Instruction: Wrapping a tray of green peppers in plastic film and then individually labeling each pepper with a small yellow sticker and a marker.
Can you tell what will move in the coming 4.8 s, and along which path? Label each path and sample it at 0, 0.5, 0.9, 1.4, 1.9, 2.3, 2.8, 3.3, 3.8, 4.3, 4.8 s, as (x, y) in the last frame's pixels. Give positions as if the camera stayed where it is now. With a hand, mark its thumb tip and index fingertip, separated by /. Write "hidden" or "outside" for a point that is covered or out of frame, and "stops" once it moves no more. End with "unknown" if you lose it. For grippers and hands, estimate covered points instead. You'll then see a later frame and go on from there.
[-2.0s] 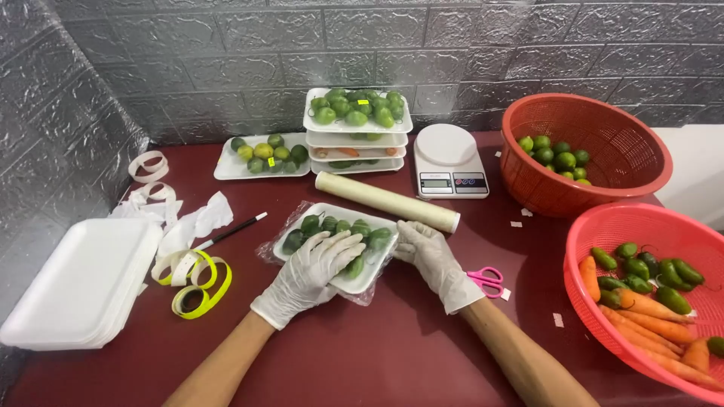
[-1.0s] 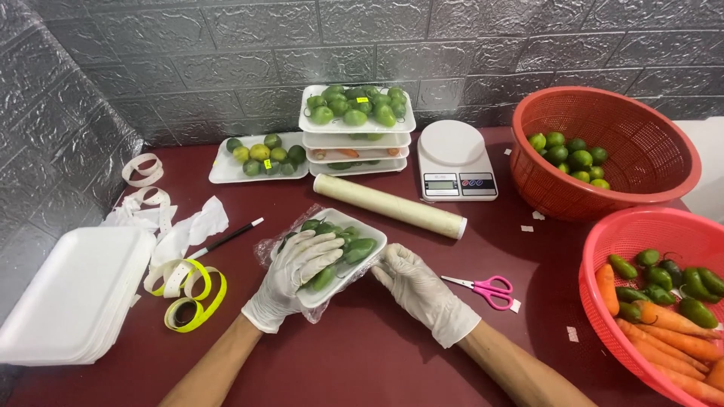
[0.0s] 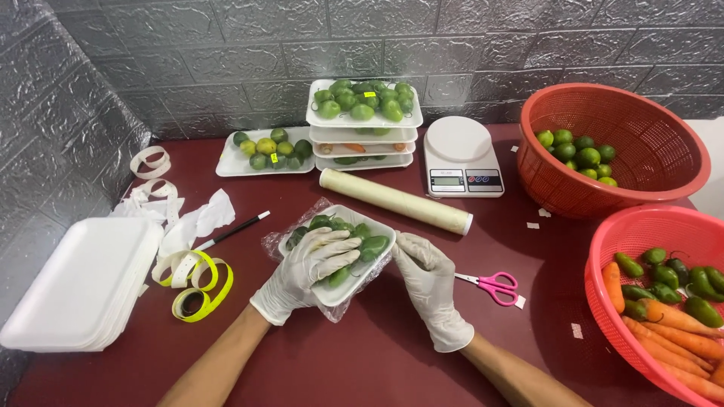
left hand: (342, 302)/(359, 253) (350, 264)/(354, 248) (359, 273)/(358, 249) (358, 258)/(356, 237) (355, 267)/(363, 242) (357, 270)/(361, 249) (356, 281)/(362, 254) (344, 281)/(360, 253) (356, 275)/(365, 251) (368, 271)/(370, 247) (360, 271)/(366, 245)
right hand: (387, 246)/(395, 235) (374, 282)/(382, 236) (358, 299)/(363, 232) (378, 273)/(382, 212) (391, 238)/(387, 220) (383, 249)/(383, 223) (383, 260)/(393, 236) (388, 255)/(392, 238) (399, 243)/(407, 228) (396, 245)/(379, 265) (379, 256)/(381, 270)

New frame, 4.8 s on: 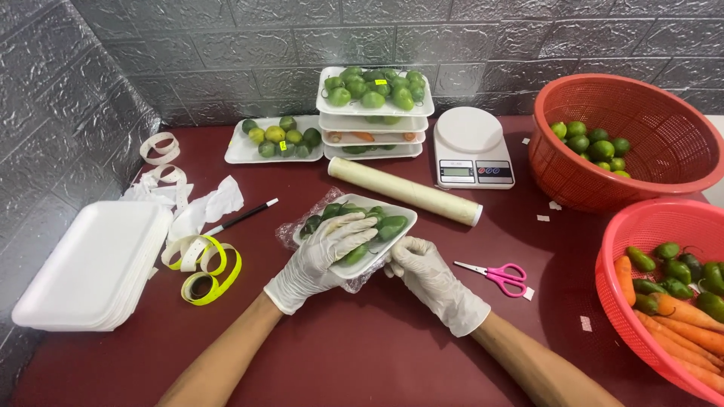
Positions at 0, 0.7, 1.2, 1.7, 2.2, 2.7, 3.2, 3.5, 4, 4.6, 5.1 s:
left hand: (369, 259)/(376, 232) (366, 259)/(379, 236) (368, 264)/(376, 246) (381, 261)/(365, 236) (390, 254)/(354, 233) (384, 263)/(360, 238) (377, 261)/(362, 233) (375, 261)/(360, 234) (344, 253)/(368, 235) (366, 244)/(361, 220) (368, 240)/(375, 225)
right hand: (388, 244)/(390, 258) (385, 250)/(386, 258) (378, 262)/(396, 218) (377, 256)/(398, 234) (390, 251)/(396, 234) (389, 253)/(397, 243) (381, 259)/(395, 237) (393, 245)/(400, 234) (389, 266)/(389, 227) (405, 230)/(412, 231) (383, 239)/(373, 258)

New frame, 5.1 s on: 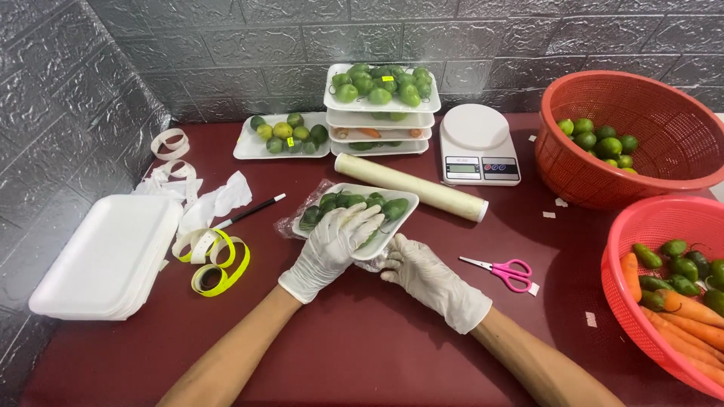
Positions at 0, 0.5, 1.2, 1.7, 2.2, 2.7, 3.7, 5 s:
left hand: (376, 234)/(383, 219) (376, 233)/(383, 218) (376, 231)/(378, 215) (378, 233)/(378, 220) (384, 243)/(389, 229) (388, 260)/(388, 236) (382, 251)/(385, 235) (379, 228)/(385, 213)
right hand: (390, 233)/(380, 253) (386, 239)/(391, 251) (386, 239)/(396, 246) (378, 244)/(397, 248) (373, 251)/(407, 218) (372, 261)/(403, 220) (378, 262)/(386, 235) (401, 236)/(412, 218)

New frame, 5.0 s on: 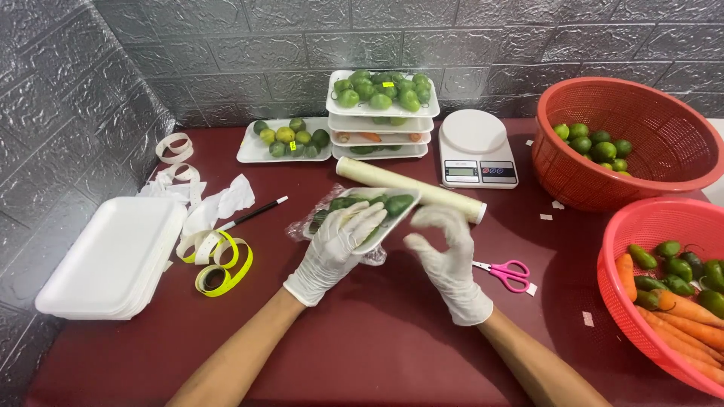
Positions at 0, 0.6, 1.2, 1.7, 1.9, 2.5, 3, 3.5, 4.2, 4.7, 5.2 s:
left hand: (380, 229)/(386, 215) (376, 233)/(381, 210) (382, 239)/(390, 214) (392, 257)/(396, 218) (386, 255)/(392, 221) (384, 261)/(390, 230) (379, 240)/(379, 210) (382, 247)/(381, 215) (378, 247)/(386, 242) (380, 243)/(383, 239) (382, 246)/(389, 239)
right hand: (401, 236)/(412, 220) (371, 255)/(375, 256) (369, 246)/(378, 256) (367, 242)/(411, 231) (377, 251)/(421, 241) (383, 260)/(388, 229) (401, 240)/(409, 224) (386, 246)/(391, 234) (381, 248)/(385, 239) (379, 243)/(387, 240) (382, 242)/(388, 231)

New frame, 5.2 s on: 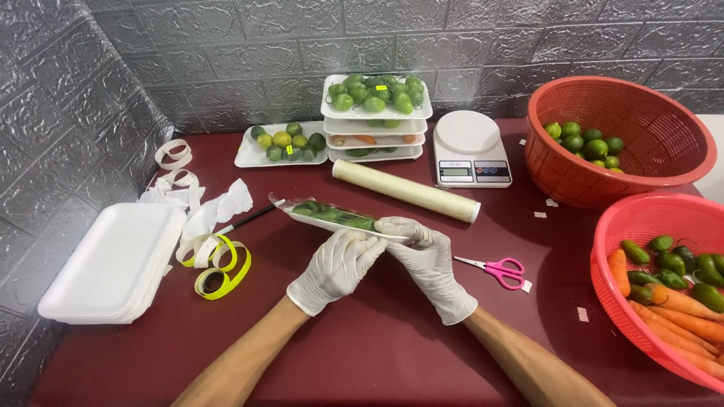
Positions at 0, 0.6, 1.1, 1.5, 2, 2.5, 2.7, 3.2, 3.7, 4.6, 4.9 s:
film-wrapped white tray of green peppers: (346, 220) (349, 218) (352, 211) (359, 216) (359, 220) (356, 222) (356, 221) (356, 227) (358, 226) stops
left hand: (375, 245)/(382, 239) (379, 241)/(383, 235) (378, 244)/(386, 232) (357, 224)/(351, 206) (353, 225)/(353, 217) (363, 231)/(367, 224) (360, 233)/(367, 225) (371, 236)/(369, 227) (370, 239)/(374, 230) (372, 247)/(369, 240) (368, 242)/(374, 228)
right hand: (376, 242)/(382, 231) (381, 241)/(384, 228) (389, 229)/(389, 219) (398, 221)/(399, 218) (378, 237)/(382, 218) (380, 237)/(382, 223) (381, 237)/(384, 223) (374, 242)/(377, 228) (378, 234)/(382, 222) stops

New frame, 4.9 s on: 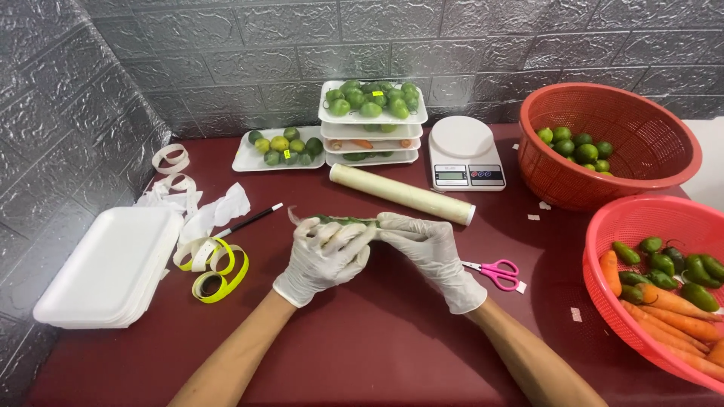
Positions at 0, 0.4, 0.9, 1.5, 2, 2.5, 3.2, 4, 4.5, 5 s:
left hand: (366, 244)/(372, 230) (340, 232)/(342, 222) (338, 223)/(333, 222) (341, 222)/(338, 219) (341, 230)/(341, 223) (336, 237)/(336, 223) (328, 238)/(322, 203) (327, 238)/(317, 221) (322, 221)/(318, 232) (330, 232)/(318, 236)
right hand: (375, 237)/(380, 224) (377, 231)/(378, 217) (364, 243)/(363, 216) (354, 230)/(357, 220) (356, 229)/(357, 213) (347, 226)/(353, 213) (360, 230)/(365, 212) (340, 228)/(340, 217) (342, 222)/(343, 211) (335, 215)/(338, 201)

